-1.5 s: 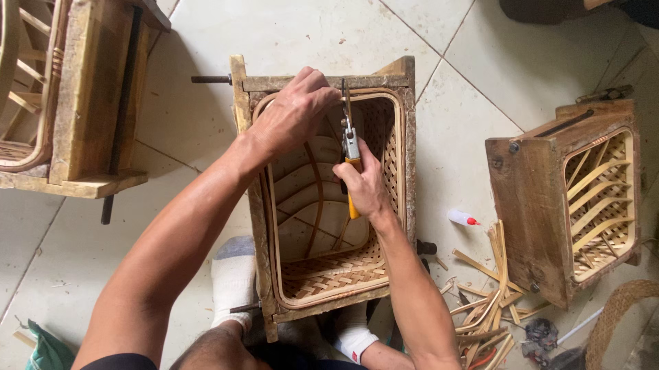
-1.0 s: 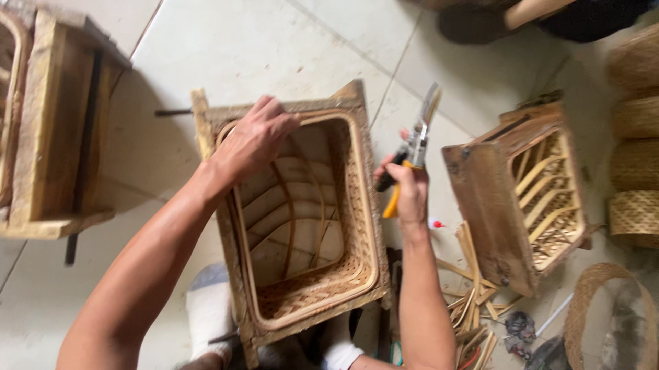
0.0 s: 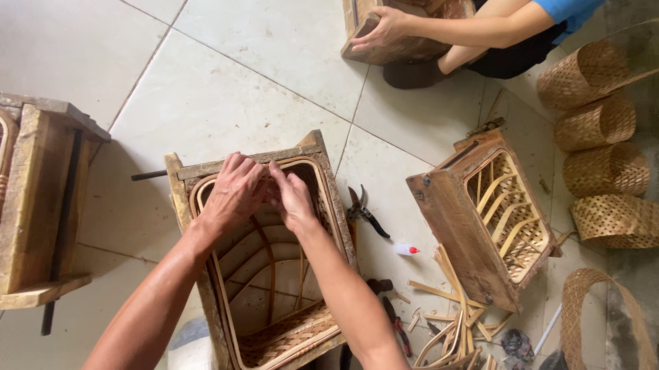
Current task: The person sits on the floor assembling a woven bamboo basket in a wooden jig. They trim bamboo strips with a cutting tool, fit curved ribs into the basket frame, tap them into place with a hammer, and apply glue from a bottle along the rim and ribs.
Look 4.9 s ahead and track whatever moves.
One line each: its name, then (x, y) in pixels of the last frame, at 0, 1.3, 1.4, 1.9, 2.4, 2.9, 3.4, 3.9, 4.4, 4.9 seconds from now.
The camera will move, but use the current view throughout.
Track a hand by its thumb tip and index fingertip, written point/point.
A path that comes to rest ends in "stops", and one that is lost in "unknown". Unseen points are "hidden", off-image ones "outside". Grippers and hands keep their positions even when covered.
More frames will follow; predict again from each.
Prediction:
left hand: (265, 182)/(261, 172) (269, 188)/(269, 183) (272, 193)/(268, 184) (273, 190)/(263, 189) (270, 186)/(271, 183) (272, 182)/(275, 180) (265, 189)/(268, 183) (259, 193)/(252, 189) (255, 192)/(249, 189) (254, 188)/(249, 183)
right hand: (273, 165)/(274, 177) (280, 174)/(282, 173) (279, 173)/(282, 174) (322, 159)/(306, 157) (314, 172)/(305, 170) (220, 183)/(254, 162) (223, 267)/(217, 249) (201, 271)/(195, 262) (196, 273)/(190, 267) (201, 268)/(189, 262)

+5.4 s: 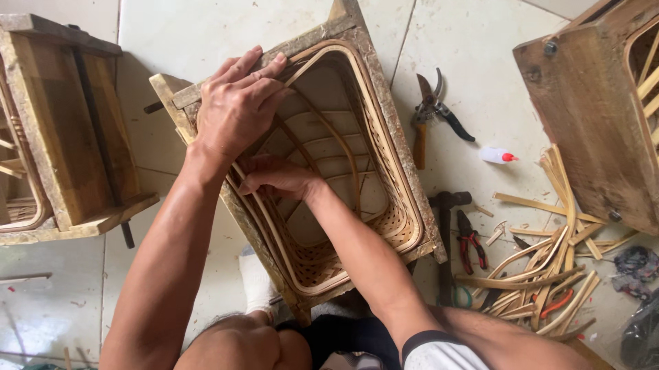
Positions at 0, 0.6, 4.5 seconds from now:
left hand: (285, 91)/(279, 85) (282, 78)/(279, 73) (269, 76)/(269, 71)
right hand: (243, 187)/(235, 181) (250, 176)/(248, 171) (340, 83)/(333, 80)

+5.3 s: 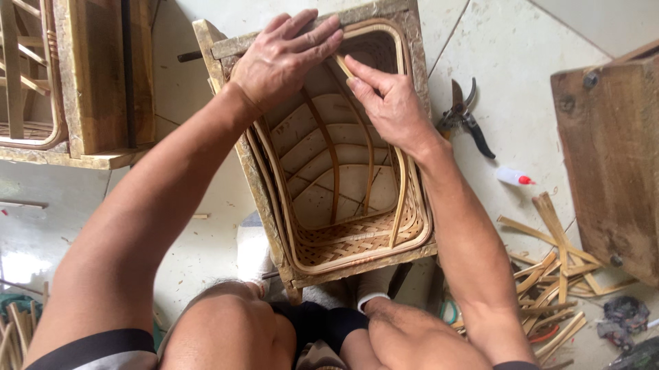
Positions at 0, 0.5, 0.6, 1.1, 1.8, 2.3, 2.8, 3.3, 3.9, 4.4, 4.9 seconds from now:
wooden jig with woven basket: (332, 146) (330, 147) (331, 147) (330, 151) (362, 139) (334, 152) (338, 165) (337, 166) (324, 169) (316, 169) (309, 166)
hammer: hidden (461, 281) (461, 281) (461, 281) (461, 281) (458, 245) (537, 358) (244, 221) (202, 124) (213, 227) (213, 261)
curved bamboo rib: (395, 139) (392, 146) (395, 136) (347, 120) stops
left hand: (311, 52)/(343, 34) (311, 57)/(285, 26) (312, 57)/(276, 37) (278, 69)/(236, 65) (285, 67)/(244, 70) (228, 121)/(205, 116) (239, 140)/(210, 138) (239, 144)/(212, 141) (251, 122)/(236, 111) (239, 178)/(204, 142) (196, 188)/(190, 162)
right hand: (349, 83)/(346, 58) (352, 98)/(361, 67) (385, 140)/(401, 109) (438, 231)/(449, 207) (488, 191)/(499, 168) (444, 232)/(455, 228) (548, 228)/(507, 232) (283, 167)/(256, 185) (304, 87)/(306, 100) (311, 198)/(311, 181) (330, 214)/(329, 186)

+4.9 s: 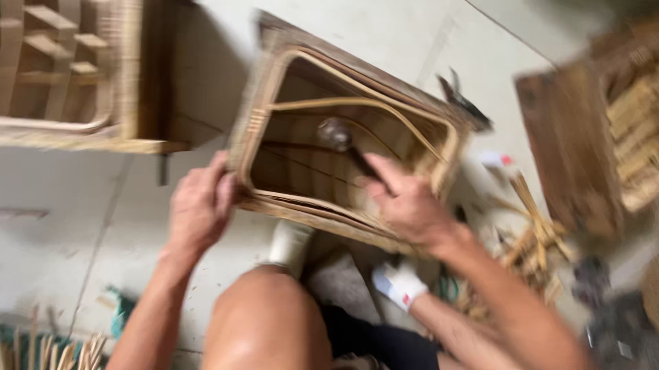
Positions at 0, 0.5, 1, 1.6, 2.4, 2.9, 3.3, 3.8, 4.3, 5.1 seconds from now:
hammer: (360, 164) (521, 244) (516, 226) (559, 174) (462, 233) (440, 241) stops
red-handled pliers: (464, 233) (464, 233) (464, 233) (464, 233) (464, 233) (466, 230) (460, 190) (291, 179) (284, 180) (291, 183)
left hand: (230, 176)/(223, 151) (346, 244)/(361, 198) (329, 235)/(349, 204) (331, 236)/(353, 204) (199, 206)/(211, 228) (241, 198)/(242, 211) (256, 193)/(252, 213) (266, 197)/(258, 218) (272, 197)/(265, 219) (285, 202)/(279, 218)
right hand: (371, 183)/(362, 162) (479, 234)/(472, 230) (452, 219)/(446, 218) (471, 155)/(456, 163) (414, 227)/(424, 220) (460, 238)/(473, 231) (466, 215)/(461, 200) (331, 196)/(318, 179) (329, 196)/(327, 180) (340, 199)/(332, 183)

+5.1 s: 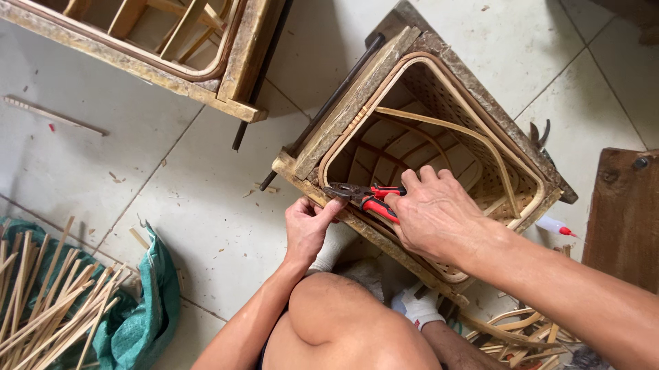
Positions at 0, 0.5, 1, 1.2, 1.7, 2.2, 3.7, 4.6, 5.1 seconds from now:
wooden jig with woven basket: (427, 164) (431, 165) (429, 162) (424, 162) (411, 158) (404, 153) (383, 157) (352, 148) (340, 130)
red-handled pliers: (369, 196) (374, 184) (370, 181) (422, 201) (577, 308) (486, 236) (566, 283) (492, 278) (484, 272)
curved bamboo rib: hidden hidden hidden hidden hidden hidden hidden (568, 298) (563, 281)
left hand: (338, 201)/(325, 214) (322, 170)/(307, 137) (328, 164)/(314, 131) (325, 162)/(310, 134) (321, 172)/(302, 151) (358, 67)/(349, 41) (446, 115)/(451, 64) (486, 141)/(505, 105) unknown
right hand: (403, 224)/(398, 203) (394, 217)/(386, 205) (391, 208)/(398, 207) (434, 235)/(433, 221) (551, 337)/(530, 302) (464, 266)/(445, 237) (514, 298)/(500, 274) (454, 279)/(463, 279) (542, 261)/(552, 256)

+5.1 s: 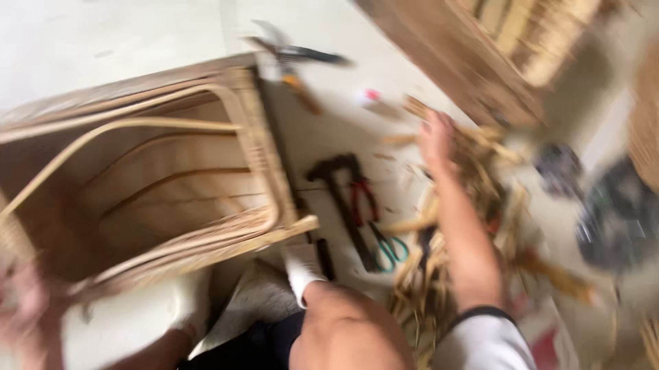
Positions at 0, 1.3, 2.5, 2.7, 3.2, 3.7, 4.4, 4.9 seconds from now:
wooden jig with woven basket: (139, 185) (190, 176) (201, 178) (211, 173) (205, 162) (209, 158) (208, 163) (184, 183)
curved bamboo rib: (448, 123) outside (45, 190) (61, 177) (133, 163) (156, 159) (140, 163) (168, 162)
right hand: (423, 122)/(426, 111) outside (18, 212)/outside (30, 207)/(8, 204) (51, 218)/(38, 215) (74, 217)/(66, 213) (241, 164)/(230, 143) (292, 176)/(299, 150)

